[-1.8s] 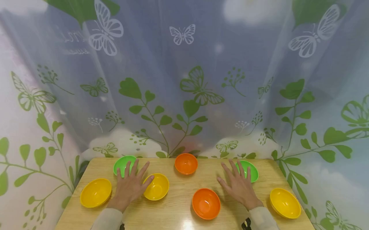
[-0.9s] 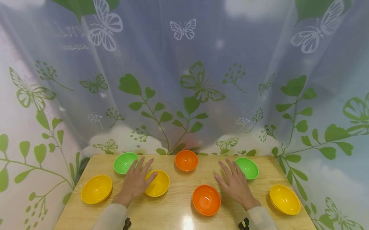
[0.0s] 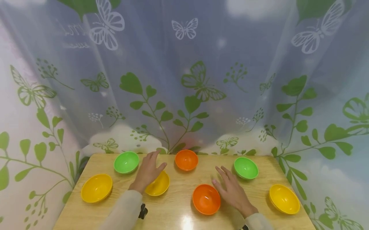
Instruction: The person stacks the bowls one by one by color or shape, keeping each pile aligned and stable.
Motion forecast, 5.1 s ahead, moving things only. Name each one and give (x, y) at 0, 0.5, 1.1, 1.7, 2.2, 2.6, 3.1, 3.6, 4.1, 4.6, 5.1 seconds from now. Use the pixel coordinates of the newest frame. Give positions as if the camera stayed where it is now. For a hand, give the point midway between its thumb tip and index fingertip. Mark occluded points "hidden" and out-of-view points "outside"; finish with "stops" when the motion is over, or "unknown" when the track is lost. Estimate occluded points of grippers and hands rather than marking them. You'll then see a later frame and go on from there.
left hand: (164, 154) (167, 153) (170, 153) (175, 152) (178, 152) (178, 153) (178, 154) (179, 155) stops
right hand: (213, 170) (212, 173) (210, 176) (210, 179) (209, 182) (208, 185) (208, 186) (208, 187) (209, 187) (211, 188) (212, 189)

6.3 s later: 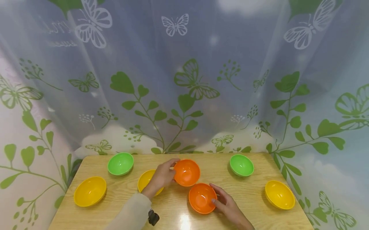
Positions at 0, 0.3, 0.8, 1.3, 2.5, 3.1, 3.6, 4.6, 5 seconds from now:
orange plastic bowl: (186, 172) (188, 175) (189, 179) (193, 184) (199, 193) (202, 195) stops
left hand: (179, 163) (180, 166) (182, 169) (185, 173) (192, 180) (194, 182) stops

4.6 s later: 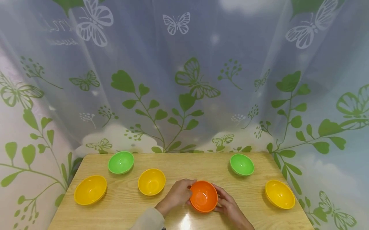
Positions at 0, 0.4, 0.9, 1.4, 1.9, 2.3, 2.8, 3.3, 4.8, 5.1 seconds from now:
left hand: (194, 182) (194, 182) (189, 178) (180, 174) (171, 169) (164, 167) (156, 165) (148, 162) (127, 157) (123, 157)

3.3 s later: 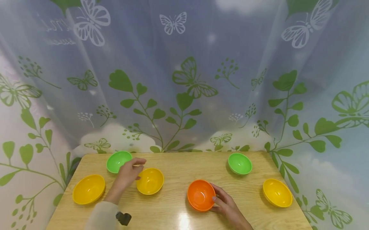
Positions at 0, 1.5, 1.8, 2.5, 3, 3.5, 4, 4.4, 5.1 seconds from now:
green plastic bowl: (119, 161) (119, 161) (119, 161) (119, 161) (119, 162) (120, 162) (120, 162) (121, 162) (128, 159)
left hand: (147, 162) (125, 156) (122, 157) (117, 157) (114, 158) (112, 160) (112, 161) (113, 160) (122, 156)

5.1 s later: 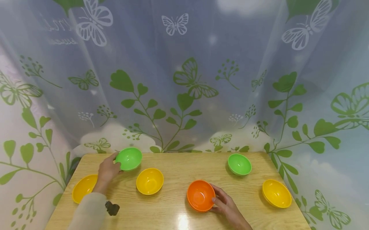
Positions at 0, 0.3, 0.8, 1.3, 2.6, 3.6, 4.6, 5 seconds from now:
green plastic bowl: (129, 159) (134, 158) (143, 159) (154, 164) (174, 176) (185, 184) (194, 188) (196, 191)
left hand: (122, 156) (126, 154) (136, 154) (146, 158) (166, 167) (176, 172) (184, 175) (188, 177)

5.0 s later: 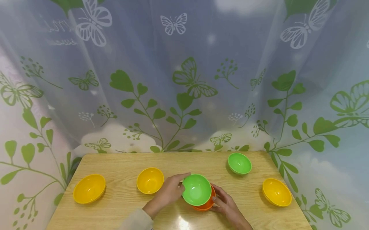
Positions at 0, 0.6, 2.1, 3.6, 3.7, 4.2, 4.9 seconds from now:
left hand: (188, 176) (191, 179) (193, 181) stops
right hand: (210, 186) (210, 186) (213, 184) (241, 172) (242, 172) (248, 166) (248, 164)

